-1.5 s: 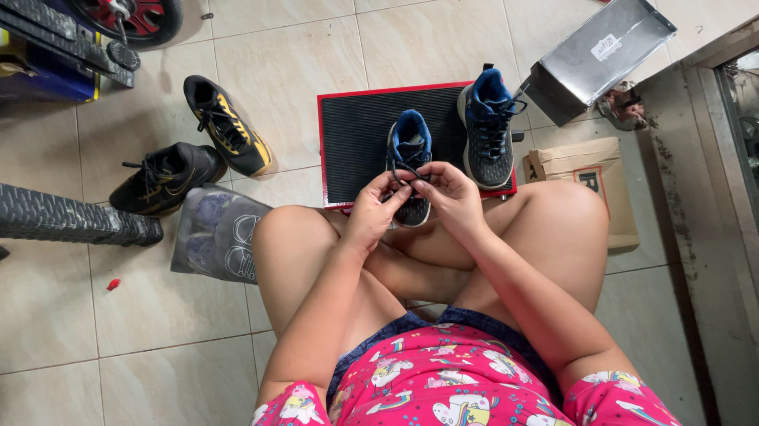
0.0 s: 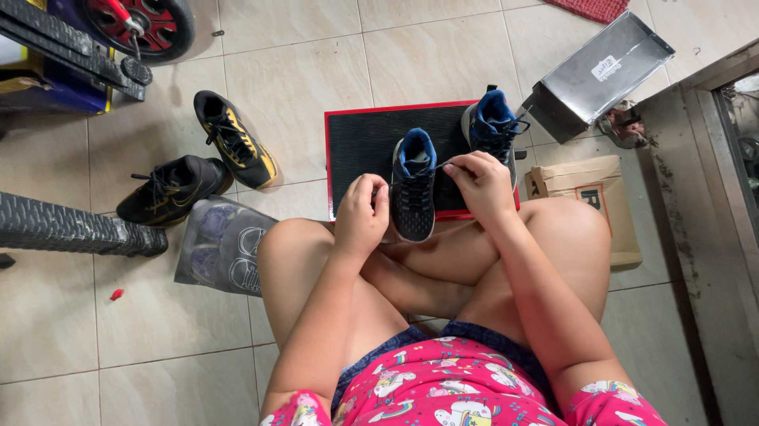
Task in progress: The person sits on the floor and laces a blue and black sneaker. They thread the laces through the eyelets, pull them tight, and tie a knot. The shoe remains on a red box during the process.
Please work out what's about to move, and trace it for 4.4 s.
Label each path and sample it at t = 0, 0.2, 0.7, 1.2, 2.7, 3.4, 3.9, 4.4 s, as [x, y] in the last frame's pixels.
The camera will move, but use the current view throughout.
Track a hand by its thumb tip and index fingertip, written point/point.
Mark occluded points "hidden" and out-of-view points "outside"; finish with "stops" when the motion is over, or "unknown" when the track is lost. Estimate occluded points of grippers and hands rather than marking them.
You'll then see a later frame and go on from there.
left hand: [385, 185]/[383, 186] [382, 187]/[380, 187] [384, 179]/[389, 180] [412, 185]/[413, 176] [417, 195]/[418, 189] [408, 182]/[401, 180] [397, 178]/[388, 179] [402, 170]/[401, 159]
right hand: [449, 168]/[452, 165] [456, 170]/[454, 169] [466, 166]/[459, 171] [427, 186]/[425, 178] [432, 181]/[426, 175] [440, 168]/[429, 157] [458, 166]/[455, 154] [441, 186]/[443, 177]

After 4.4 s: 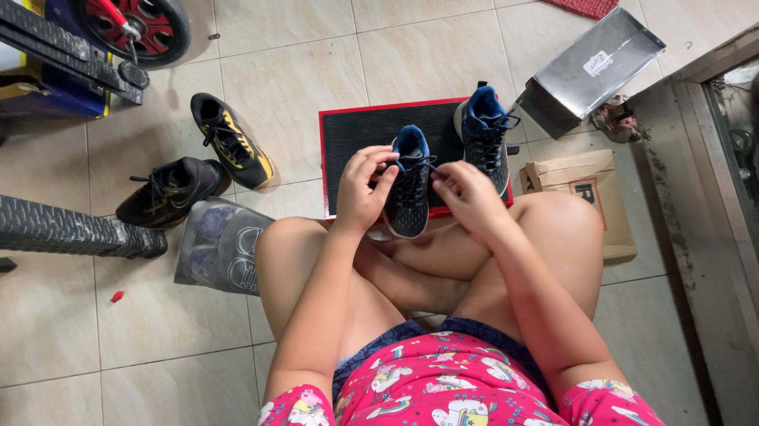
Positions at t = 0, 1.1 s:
blue and black sneaker: [408, 182] [411, 161]
blue and black sneaker: [484, 141] [465, 147]
dark shoelace: [414, 166] [414, 141]
left hand: [396, 168]/[396, 157] [386, 151]/[380, 136]
right hand: [436, 183]/[438, 175] [453, 196]/[494, 143]

